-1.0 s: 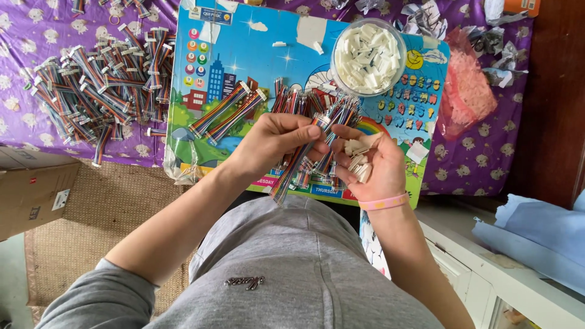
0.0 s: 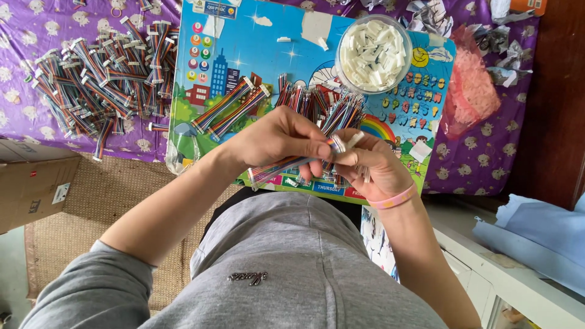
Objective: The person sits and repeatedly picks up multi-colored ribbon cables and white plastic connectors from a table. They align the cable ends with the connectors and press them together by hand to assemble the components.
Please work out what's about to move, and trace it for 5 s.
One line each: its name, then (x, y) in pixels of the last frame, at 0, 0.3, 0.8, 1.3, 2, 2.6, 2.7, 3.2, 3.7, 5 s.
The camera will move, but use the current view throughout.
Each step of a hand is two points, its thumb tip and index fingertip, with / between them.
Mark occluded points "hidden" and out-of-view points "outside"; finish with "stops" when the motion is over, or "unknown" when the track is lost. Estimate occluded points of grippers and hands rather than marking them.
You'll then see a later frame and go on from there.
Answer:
multi-colored ribbon cable: (292, 162) (290, 166) (279, 158) (275, 159) (273, 162) (274, 166) (273, 166) (277, 169) (297, 153) (251, 130)
handful of white plastic connectors: (364, 170) (361, 171) (373, 175) (374, 177) (372, 179) (360, 166) (359, 164) (356, 169) (357, 175) (354, 190)
white plastic connector: (353, 140) (341, 152) (337, 155) (337, 156) (336, 157) (330, 157) (332, 156) (328, 163) (333, 149) (274, 104)
left hand: (329, 155)/(332, 160) (329, 169)/(335, 168) (323, 165)/(325, 164) (324, 166)/(322, 168) (321, 164)/(325, 168) (323, 163)/(323, 170) (326, 163)/(327, 171) (318, 166)/(316, 181) (322, 155)/(314, 171) (335, 136)/(334, 142)
right hand: (340, 154)/(334, 140) (341, 150)/(331, 142) (345, 163)/(335, 150) (342, 163)/(334, 148) (339, 162)/(335, 151) (331, 162)/(331, 153) (332, 161)/(331, 151) (328, 168)/(329, 159) (331, 153)/(331, 145) (349, 159)/(334, 177)

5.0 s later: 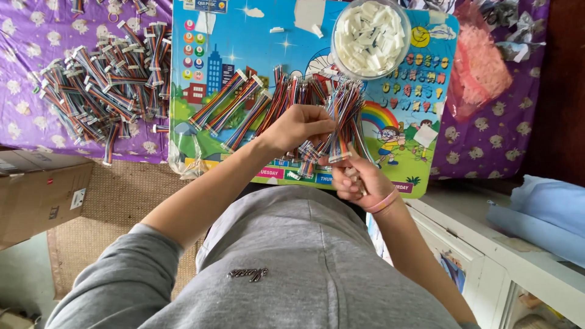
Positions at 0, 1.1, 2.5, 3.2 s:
multi-colored ribbon cable: (339, 130) (320, 123) (300, 152) (295, 160)
handful of white plastic connectors: (355, 179) (352, 171) (367, 162) (366, 152)
left hand: (333, 124)/(332, 131) (331, 69)/(338, 81) (342, 131)/(342, 141) (335, 142)/(335, 155)
right hand: (348, 147)/(334, 167) (321, 178)/(327, 180) (352, 112)/(343, 119) (358, 112)/(329, 112)

